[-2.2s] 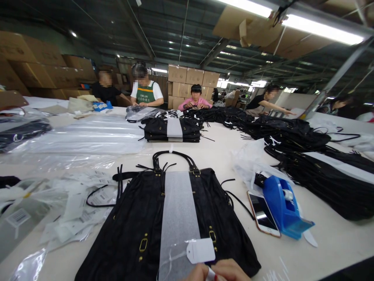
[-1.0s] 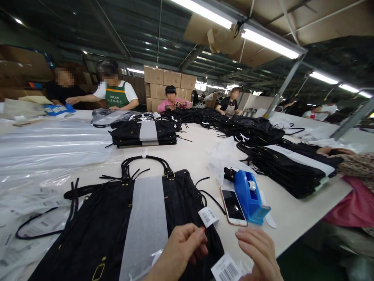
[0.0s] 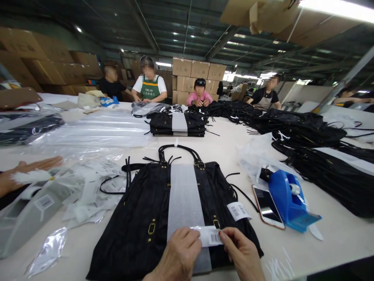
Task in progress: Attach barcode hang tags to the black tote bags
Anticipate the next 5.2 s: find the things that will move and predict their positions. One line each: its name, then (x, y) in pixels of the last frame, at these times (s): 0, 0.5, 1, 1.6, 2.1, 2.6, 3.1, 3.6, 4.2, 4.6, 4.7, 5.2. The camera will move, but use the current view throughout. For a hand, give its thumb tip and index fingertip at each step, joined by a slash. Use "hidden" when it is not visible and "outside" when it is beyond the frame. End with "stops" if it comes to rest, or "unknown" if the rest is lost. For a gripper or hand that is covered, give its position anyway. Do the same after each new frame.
white hang tag in clear plastic sleeve: (206, 236) (205, 239) (202, 241) (201, 241) (202, 238) (202, 239) (203, 239) (204, 240) (204, 234) (200, 235) (200, 238) (187, 244)
white barcode sticker: (214, 237) (209, 236) (206, 228) (206, 228) (205, 238) (204, 237) (203, 237) (204, 237) (204, 237) (202, 238) (202, 241) (187, 245)
left hand: (195, 244)/(200, 246) (193, 248)/(197, 236) (189, 238)/(191, 231) (189, 235)/(191, 235) (193, 248)/(196, 246) (193, 248)/(196, 245) (196, 245)/(200, 238) (196, 246)/(200, 238) (185, 243)/(187, 230) (186, 244)/(188, 242) (190, 238)/(185, 247) (189, 235)/(186, 240)
right hand: (221, 232)/(220, 239) (215, 230)/(215, 237) (211, 226)/(212, 228) (212, 226)/(212, 228) (209, 232)/(209, 238) (208, 231)/(208, 238) (207, 233)/(208, 235) (207, 247)/(202, 234) (211, 239)/(210, 222) (212, 234)/(210, 234) (210, 234)/(209, 235) (202, 235)/(198, 233)

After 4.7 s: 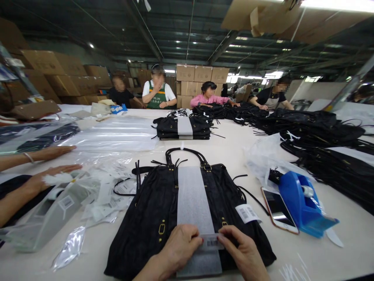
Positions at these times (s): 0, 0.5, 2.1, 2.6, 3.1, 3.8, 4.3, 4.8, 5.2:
white hang tag in clear plastic sleeve: (209, 242) (195, 246) hidden (185, 216) (181, 228) (173, 247) hidden hidden hidden
white barcode sticker: (212, 243) (196, 246) hidden (187, 213) hidden hidden hidden hidden hidden
backing strip of barcode labels: (247, 214) (247, 214) (247, 208) (261, 206) (261, 206) (261, 206) (261, 206) (261, 206) hidden
right hand: (219, 236)/(218, 237) (212, 237)/(207, 235) (259, 211)/(248, 201) (215, 224)/(205, 213) (193, 224)/(180, 222) (202, 222)/(190, 217) unknown

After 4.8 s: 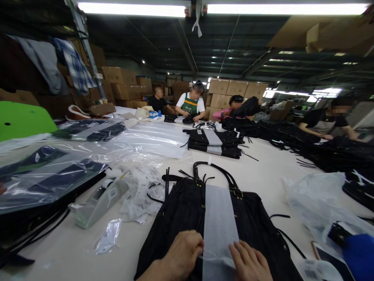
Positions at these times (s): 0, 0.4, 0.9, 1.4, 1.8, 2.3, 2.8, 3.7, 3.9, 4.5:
white hang tag in clear plastic sleeve: hidden hidden hidden hidden (205, 205) (199, 200) (203, 199) (201, 192) (200, 189) (197, 186)
white barcode sticker: hidden hidden hidden hidden hidden (199, 202) (203, 199) (201, 192) (200, 189) hidden
left hand: (200, 251)/(204, 256) (197, 217)/(201, 215) (198, 182)/(196, 178) (195, 181)/(198, 178) (196, 181)/(199, 179) (196, 182)/(202, 183) (191, 180)/(192, 181) (196, 181)/(195, 181) (193, 180)/(191, 181) (198, 201)/(200, 196)
right hand: (240, 260)/(228, 247) (199, 218)/(200, 227) (207, 177)/(206, 184) (203, 181)/(203, 186) (202, 181)/(202, 187) (203, 180)/(203, 184) (197, 185)/(200, 182) (201, 193)/(201, 192) (198, 191)/(199, 193) (195, 188)/(197, 192)

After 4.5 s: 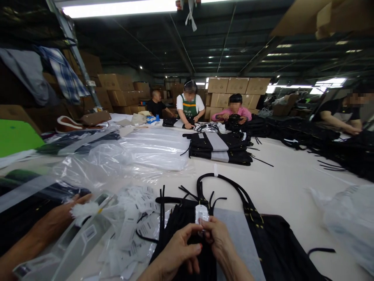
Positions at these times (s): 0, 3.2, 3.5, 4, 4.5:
white hang tag in clear plastic sleeve: (202, 216) hidden (168, 230) stops
white paper hang tag with string loop: hidden hidden hidden (139, 256) (133, 280)
left hand: (205, 246)/(207, 231) (59, 238)/(80, 226) (95, 252)/(104, 243) (114, 238)/(118, 241) (130, 259)/(130, 261)
right hand: (199, 219)/(203, 222) (131, 231)/(146, 211) (138, 224)/(144, 210) (142, 247)/(149, 241) (133, 277)/(138, 267)

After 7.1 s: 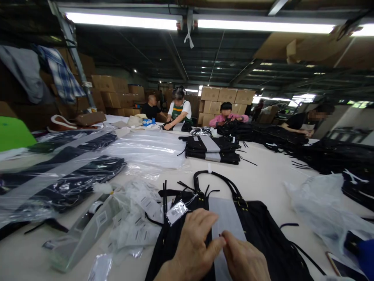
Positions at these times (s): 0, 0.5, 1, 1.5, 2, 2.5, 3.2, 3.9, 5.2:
white paper hang tag with string loop: hidden hidden hidden hidden (203, 211) (207, 217) hidden hidden (208, 220)
left hand: (218, 234)/(219, 222) (193, 207)/(197, 208) (196, 199)/(198, 196) (195, 197)/(200, 194) (192, 191)/(195, 194) (196, 194)/(200, 196) (199, 196)/(197, 200) (202, 203)/(201, 207) (200, 207)/(201, 208)
right hand: (227, 240)/(222, 242) (230, 221)/(231, 229) (231, 207)/(229, 214) (218, 202)/(217, 208) (209, 209)/(208, 207) (211, 217)/(205, 206) (209, 203)/(204, 205) (207, 213)/(201, 201) (204, 215)/(207, 218)

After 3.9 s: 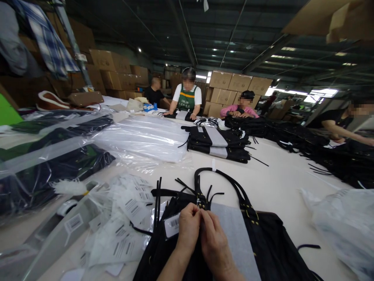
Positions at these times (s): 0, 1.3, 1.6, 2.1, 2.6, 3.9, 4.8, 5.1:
white paper hang tag with string loop: hidden (207, 233) (204, 231) (202, 239) hidden (200, 242) (204, 236) (205, 234)
left hand: (202, 211)/(200, 216) (199, 214)/(200, 216) (198, 220)/(204, 226) (198, 219)/(200, 220) (198, 214)/(198, 216) (197, 213)/(199, 217) (200, 214)/(206, 221) (201, 212)/(205, 220)
right hand: (208, 227)/(201, 211) (203, 227)/(206, 230) (206, 234)/(207, 236) (203, 224)/(200, 224) (203, 219)/(200, 222) (204, 220)/(201, 223) (212, 209)/(212, 209) (211, 209)/(210, 209)

